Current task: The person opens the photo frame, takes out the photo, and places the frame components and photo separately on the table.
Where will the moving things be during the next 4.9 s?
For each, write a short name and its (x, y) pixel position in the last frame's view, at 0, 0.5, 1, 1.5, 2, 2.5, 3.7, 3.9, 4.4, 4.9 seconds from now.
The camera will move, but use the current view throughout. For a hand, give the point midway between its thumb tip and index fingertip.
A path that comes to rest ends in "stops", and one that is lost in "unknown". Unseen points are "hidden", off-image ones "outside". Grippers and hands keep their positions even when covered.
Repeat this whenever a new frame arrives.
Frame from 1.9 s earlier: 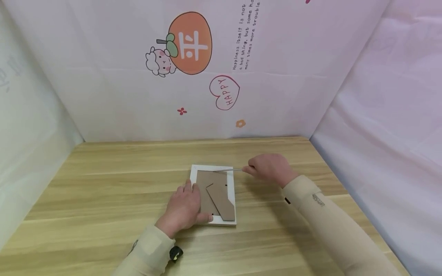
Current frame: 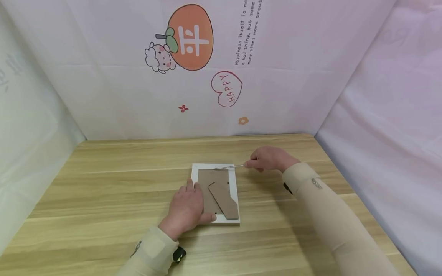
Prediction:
black-handled screwdriver: (240, 166) (241, 167) (247, 165) (242, 170) (240, 167) (236, 161) (233, 155) (236, 157) (243, 157) (249, 161)
right hand: (256, 168) (258, 169) (264, 170) (260, 173) (258, 168) (252, 159) (249, 152) (251, 154) (257, 159) (260, 166)

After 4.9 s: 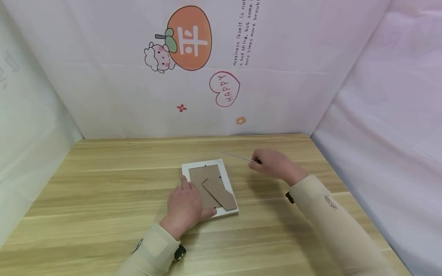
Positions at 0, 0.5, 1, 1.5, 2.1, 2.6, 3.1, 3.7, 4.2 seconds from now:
black-handled screwdriver: (246, 159) (243, 164) (241, 165) (240, 166) (239, 167) (238, 169) (237, 172) (236, 175) (236, 176)
left hand: (206, 199) (204, 199) (202, 207) (193, 197) (189, 200) (186, 202) (189, 204) (196, 207) (201, 205)
right hand: (257, 165) (254, 169) (251, 172) (251, 173) (250, 173) (249, 176) (248, 178) (247, 182) (245, 180)

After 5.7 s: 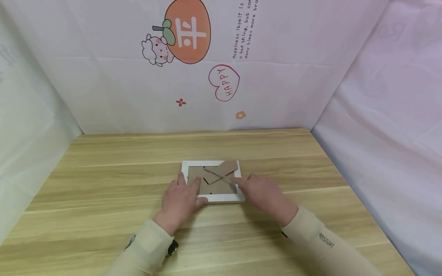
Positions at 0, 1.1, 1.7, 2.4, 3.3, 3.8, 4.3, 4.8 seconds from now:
black-handled screwdriver: (230, 181) (230, 165) (232, 168) (230, 174) (226, 163) (226, 157) (228, 158) (228, 162)
right hand: (242, 184) (242, 167) (242, 170) (240, 177) (247, 162) (240, 157) (243, 159) (245, 165)

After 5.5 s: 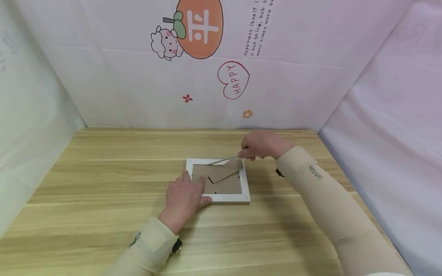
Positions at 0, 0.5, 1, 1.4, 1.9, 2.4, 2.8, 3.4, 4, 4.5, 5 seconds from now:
white photo frame: (217, 179) (217, 179) (217, 180) (216, 180) (214, 179) (209, 181) (208, 181) (207, 182) stops
black-handled screwdriver: (234, 157) (234, 154) (238, 159) (242, 159) (248, 160) (248, 164) (248, 166) (248, 167) stops
left hand: (212, 189) (212, 189) (213, 189) (212, 190) (210, 191) (207, 195) (207, 195) (209, 197) stops
right hand: (249, 158) (248, 154) (254, 160) (260, 164) (259, 165) (258, 169) (259, 171) (259, 173) (259, 175) stops

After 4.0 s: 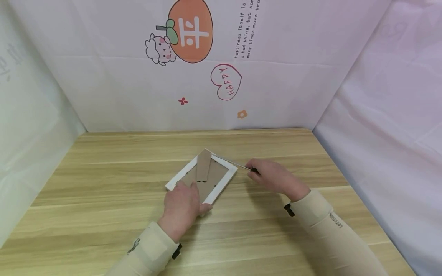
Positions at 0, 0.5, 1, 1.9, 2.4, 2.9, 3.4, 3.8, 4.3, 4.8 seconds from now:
white photo frame: (202, 181) (201, 182) (202, 182) (203, 182) (205, 183) (207, 184) (210, 183) stops
black-handled screwdriver: (241, 166) (240, 167) (241, 168) (241, 168) (241, 170) (239, 170) (237, 172) (235, 171) (233, 171) (232, 176)
left hand: (206, 197) (207, 198) (204, 197) (205, 191) (209, 197) (210, 202) (211, 200) (214, 193) stops
right hand: (252, 172) (252, 173) (252, 174) (252, 174) (252, 175) (249, 174) (248, 175) (246, 176) (244, 177) (242, 178)

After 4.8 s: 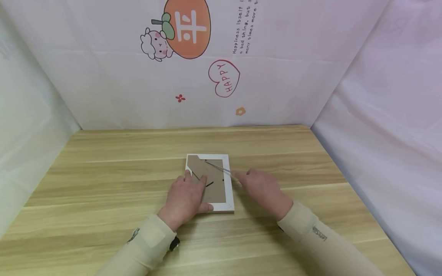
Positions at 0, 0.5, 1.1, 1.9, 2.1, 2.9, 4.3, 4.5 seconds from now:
black-handled screwdriver: (231, 174) (233, 164) (231, 155) (232, 161) (231, 161) (226, 151) stops
right hand: (241, 176) (245, 169) (246, 156) (251, 165) (249, 163) (243, 148) stops

